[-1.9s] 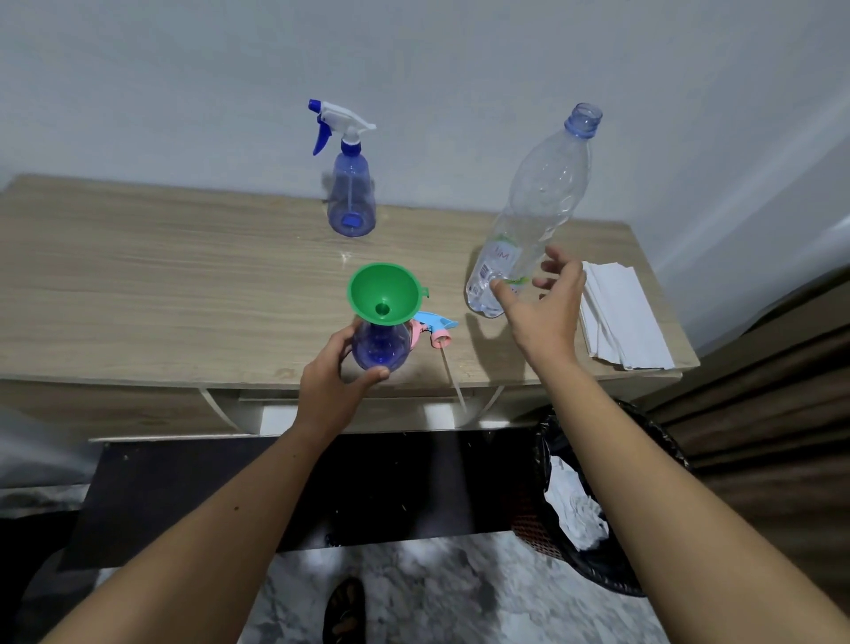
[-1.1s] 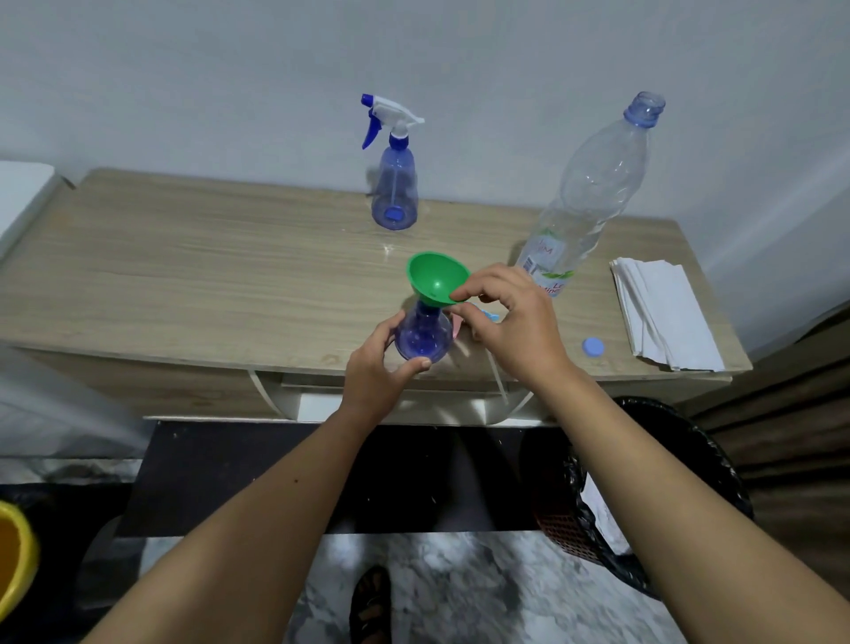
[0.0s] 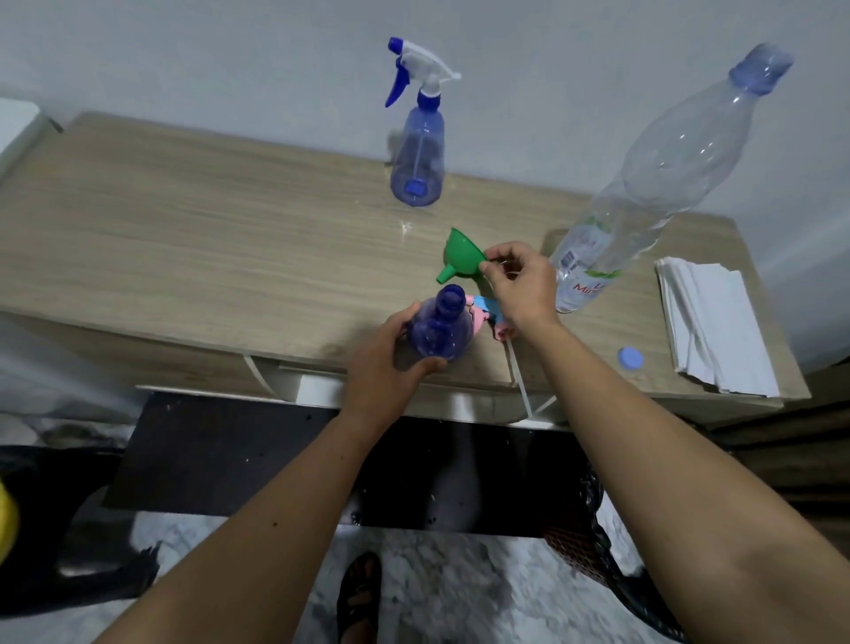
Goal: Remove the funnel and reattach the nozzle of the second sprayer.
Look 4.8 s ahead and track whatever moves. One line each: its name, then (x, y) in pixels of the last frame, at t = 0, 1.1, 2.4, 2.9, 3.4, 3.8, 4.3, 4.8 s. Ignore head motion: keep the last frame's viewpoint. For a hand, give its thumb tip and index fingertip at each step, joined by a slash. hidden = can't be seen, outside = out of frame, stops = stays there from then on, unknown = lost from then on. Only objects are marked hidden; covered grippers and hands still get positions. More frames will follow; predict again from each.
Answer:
light blue and pink spray nozzle: (486, 313) (494, 316) (510, 170) (459, 266) (443, 276) (455, 279) (456, 281) (466, 270)
right hand: (486, 266)/(486, 257) (491, 324)/(510, 323) (492, 212)/(517, 199) (460, 298)/(475, 277) (450, 306)/(464, 283) (455, 308)/(457, 289) (460, 311)/(462, 285) (446, 314)/(464, 280)

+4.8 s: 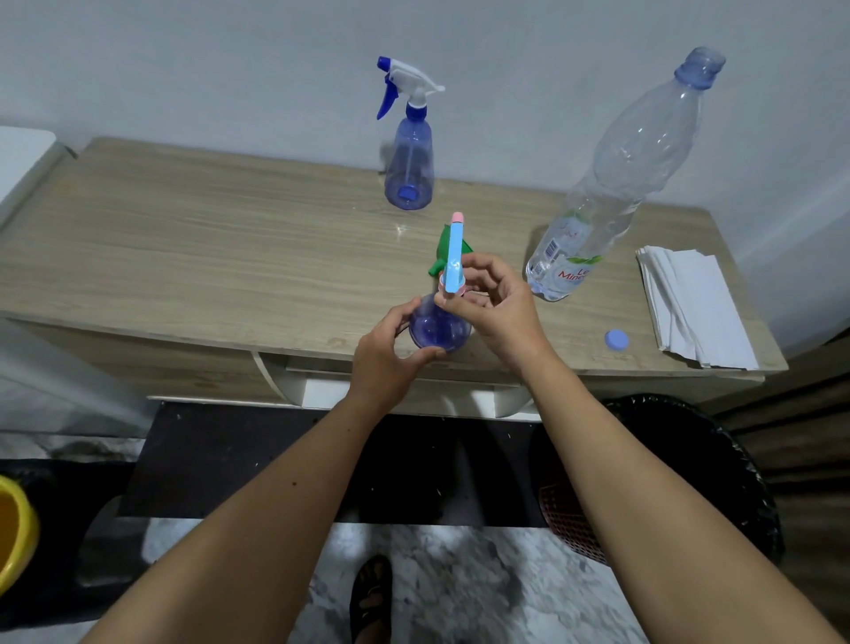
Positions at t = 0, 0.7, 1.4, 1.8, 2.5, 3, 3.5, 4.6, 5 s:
light blue and pink spray nozzle: (456, 256) (458, 259) (461, 264) (459, 263) (458, 264) (457, 263) (462, 264) (474, 265) (457, 253)
left hand: (445, 353)/(419, 304) (442, 354)/(419, 305) (445, 355)/(421, 308) (443, 354)/(419, 308) (442, 354)/(419, 309) (443, 352)/(418, 307) (444, 354)/(420, 308) (366, 300)/(341, 264) (340, 297)/(305, 258)
right hand: (441, 301)/(456, 270) (435, 306)/(448, 278) (434, 303)/(451, 279) (440, 300)/(458, 283) (447, 306)/(462, 286) (449, 301)/(454, 278) (447, 299)/(451, 280) (442, 290)/(491, 249) (438, 279)/(454, 247)

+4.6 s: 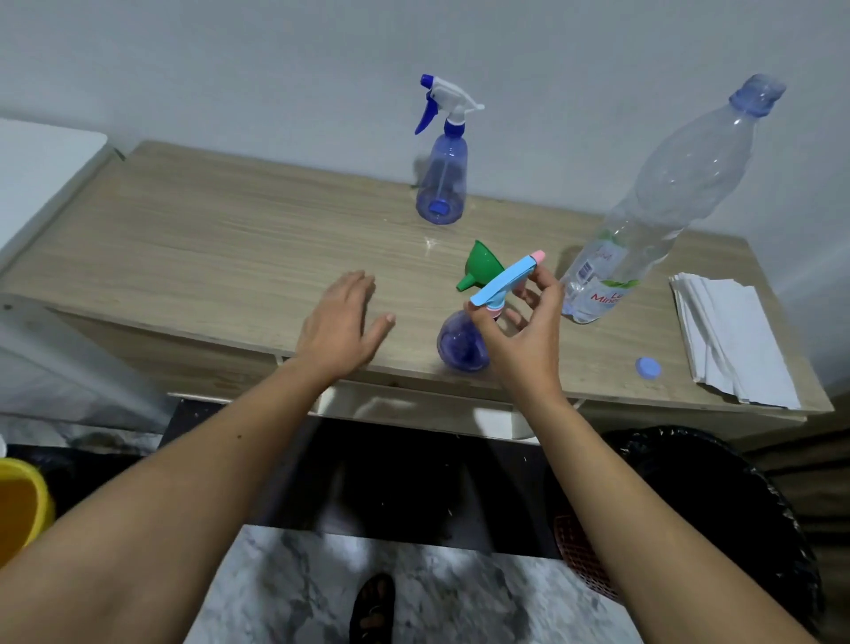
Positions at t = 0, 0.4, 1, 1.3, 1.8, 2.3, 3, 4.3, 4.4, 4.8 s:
round purple sprayer bottle: (465, 340) (457, 353) (430, 372) (421, 368) (425, 370) (428, 367) (426, 354) (374, 196) (371, 188) (370, 182)
light blue and pink spray nozzle: (505, 283) (486, 269) (411, 274) (400, 270) (406, 270) (414, 267) (416, 255) (373, 124) (368, 120) (366, 117)
left hand: (392, 312)/(368, 274) (366, 308)/(333, 266) (364, 311)/(333, 269) (363, 312)/(333, 271) (364, 310)/(333, 270) (364, 311)/(332, 271) (363, 312)/(333, 272) (388, 215)/(362, 174) (384, 208)/(358, 168) (385, 203)/(360, 164)
right hand: (471, 306)/(523, 268) (467, 294)/(485, 264) (412, 279)/(404, 308) (398, 279)/(400, 304) (397, 271)/(405, 307) (407, 266)/(409, 300) (396, 280)/(410, 295) (374, 149)/(387, 134) (367, 141)/(381, 126) (371, 139)/(379, 129)

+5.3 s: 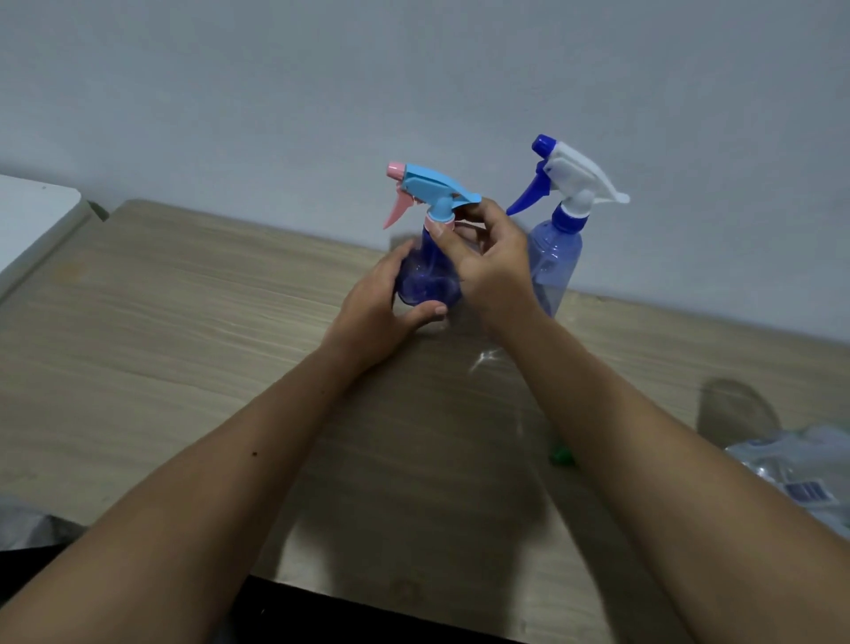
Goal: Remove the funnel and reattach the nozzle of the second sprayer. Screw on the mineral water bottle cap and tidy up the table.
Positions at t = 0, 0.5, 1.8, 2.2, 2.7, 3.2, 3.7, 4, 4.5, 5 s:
clear mineral water bottle: (804, 475) (804, 475) outside outside outside outside outside outside outside outside
left hand: (447, 309)/(414, 243) (442, 340)/(384, 262) outside outside outside outside outside outside outside outside
right hand: (439, 230)/(452, 213) (460, 289)/(474, 259) outside outside outside outside outside outside outside outside

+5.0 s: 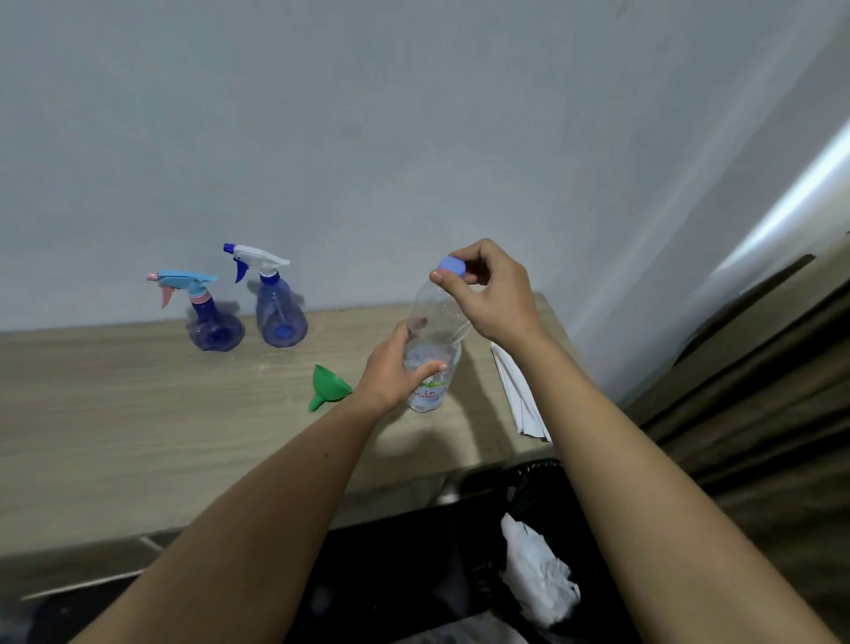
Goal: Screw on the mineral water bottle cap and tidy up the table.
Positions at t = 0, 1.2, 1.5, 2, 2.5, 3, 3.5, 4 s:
clear mineral water bottle: (436, 335) (434, 332) (422, 333) (410, 321) (409, 288) (391, 238) stops
green funnel: (328, 386) (328, 386) (327, 387) (327, 365) (341, 337) (352, 314) stops
blue bottle cap: (452, 267) (464, 262) (454, 262) (437, 250) (430, 221) (412, 176) (404, 180) (408, 185)
left hand: (445, 366)/(424, 325) (345, 395)/(308, 353) (340, 404)/(305, 372) (343, 379)/(317, 352) (354, 354)/(331, 326) (358, 329)/(344, 305) stops
right hand: (435, 275)/(452, 267) (414, 359)/(451, 332) (405, 360)/(444, 333) (400, 347)/(433, 320) (400, 316)/(430, 291) (385, 268)/(411, 245) (378, 268)/(406, 246) (376, 273)/(407, 251)

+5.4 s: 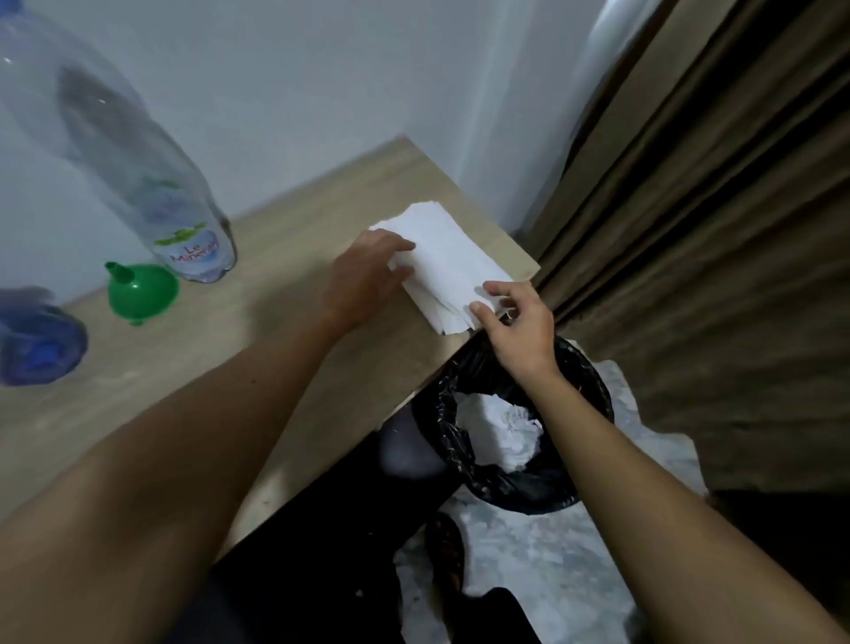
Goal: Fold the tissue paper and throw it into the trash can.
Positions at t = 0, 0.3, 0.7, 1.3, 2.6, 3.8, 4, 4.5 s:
white tissue sheet: (448, 263) (448, 263) (452, 265) (450, 261) (198, 501) (223, 467) (197, 487) (63, 547)
left hand: (403, 271)/(405, 250) (421, 279)/(425, 269) (437, 285)/(433, 276) (404, 241)/(410, 237) (73, 590)/(80, 587) (187, 547)/(151, 505) (157, 574)/(117, 532) outside
right hand: (472, 306)/(483, 291) (464, 315)/(473, 304) (476, 308)/(475, 312) (499, 283)/(498, 287) (233, 466)/(234, 468) (250, 509)/(235, 464) (223, 532)/(207, 486) (76, 595)/(66, 540)

